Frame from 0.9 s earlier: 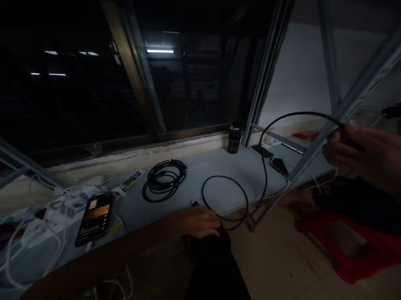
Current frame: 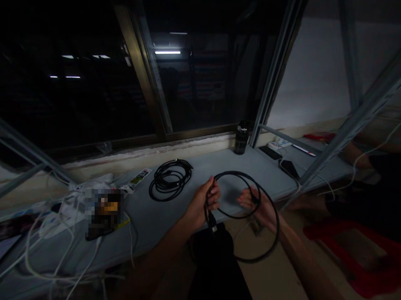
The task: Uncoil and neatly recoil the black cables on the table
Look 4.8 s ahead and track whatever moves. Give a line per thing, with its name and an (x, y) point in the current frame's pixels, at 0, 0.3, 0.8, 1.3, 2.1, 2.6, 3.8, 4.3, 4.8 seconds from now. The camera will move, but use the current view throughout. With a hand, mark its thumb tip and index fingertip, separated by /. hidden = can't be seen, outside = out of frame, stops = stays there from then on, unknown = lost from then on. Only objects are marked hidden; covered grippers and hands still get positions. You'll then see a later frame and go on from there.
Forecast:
black cable: (241, 208) (228, 207) (235, 212) (251, 159) (237, 167) (241, 169) stops
left hand: (216, 176)/(215, 188) (202, 187)/(205, 189) unknown
right hand: (253, 187)/(245, 193) (250, 221)/(240, 217) (248, 220)/(248, 221) (247, 164)/(251, 169) (234, 179)/(230, 173) (241, 173)/(244, 162) (226, 192)/(227, 193) (227, 191)/(227, 192) (219, 179)/(219, 173)

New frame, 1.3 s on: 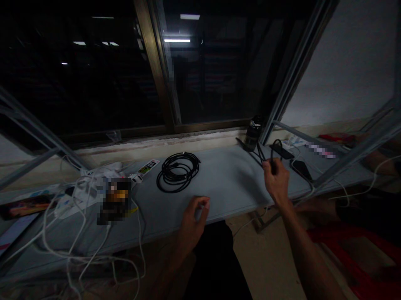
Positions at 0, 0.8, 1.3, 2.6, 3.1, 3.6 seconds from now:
black cable: (266, 157) (247, 164) (251, 166) stops
left hand: (208, 204)/(209, 203) (197, 175)/(196, 171) (239, 162)/(238, 152) (181, 173)/(175, 179) unknown
right hand: (262, 161)/(264, 167) (243, 176)/(238, 169) (251, 170)/(255, 159) (235, 188)/(235, 189) (236, 188)/(236, 189) (230, 175)/(230, 168)

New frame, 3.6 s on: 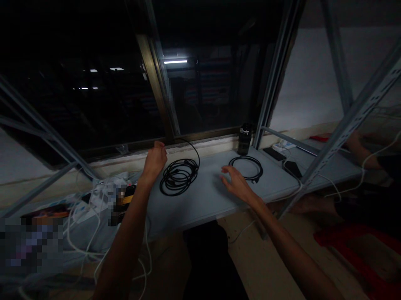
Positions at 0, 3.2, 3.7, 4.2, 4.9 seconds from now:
black cable: (184, 163) (222, 164) (225, 190) (199, 207) (218, 191)
left hand: (165, 148)/(166, 147) (185, 124)/(180, 126) (206, 231)/(202, 229) unknown

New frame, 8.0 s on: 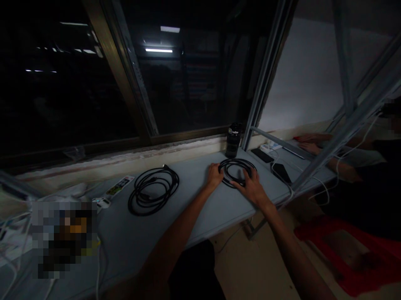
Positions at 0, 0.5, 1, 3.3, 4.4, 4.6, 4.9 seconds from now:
black cable: hidden hidden (155, 189) (215, 180) (262, 245) (261, 238) (241, 268)
left hand: (222, 170)/(223, 165) (176, 183)/(176, 180) (138, 187)/(135, 187) (39, 63)/(1, 72) outside outside (194, 221)/(193, 239)
right hand: (233, 183)/(243, 170) (237, 180)/(245, 169) (204, 201)/(205, 196) unknown

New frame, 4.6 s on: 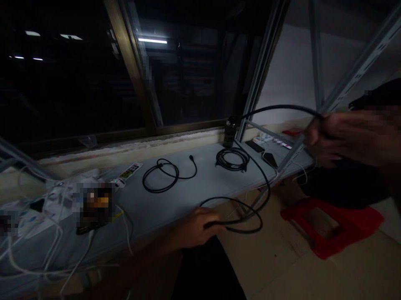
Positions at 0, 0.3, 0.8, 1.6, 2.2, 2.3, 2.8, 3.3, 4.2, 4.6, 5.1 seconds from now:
black cable: (251, 192) (237, 209) (205, 201) (206, 213) (201, 220) (202, 224) (204, 222) (214, 227) (249, 147) (233, 156) hidden
left hand: (226, 229)/(214, 236) (204, 183)/(203, 197) (185, 200)/(186, 202) (199, 240)/(200, 240) (189, 222)/(181, 214) (188, 219)/(180, 209) (177, 210)/(188, 205) (185, 209)/(188, 202) (183, 195)/(185, 195) (179, 196)/(181, 196) (179, 197)/(182, 199)

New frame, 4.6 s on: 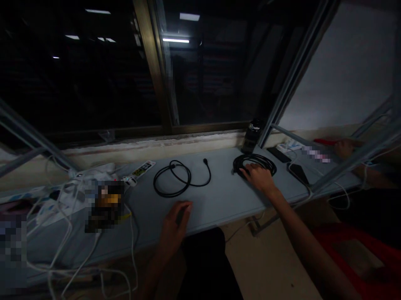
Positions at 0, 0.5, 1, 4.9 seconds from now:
black cable: (176, 178) (176, 178) (176, 179) (217, 209)
left hand: (190, 207)/(192, 207) (190, 209)/(193, 211) (195, 216)/(199, 214) (192, 295)/(178, 283)
right hand: (241, 170)/(246, 170) (209, 187)/(203, 178) (205, 192)/(202, 191) unknown

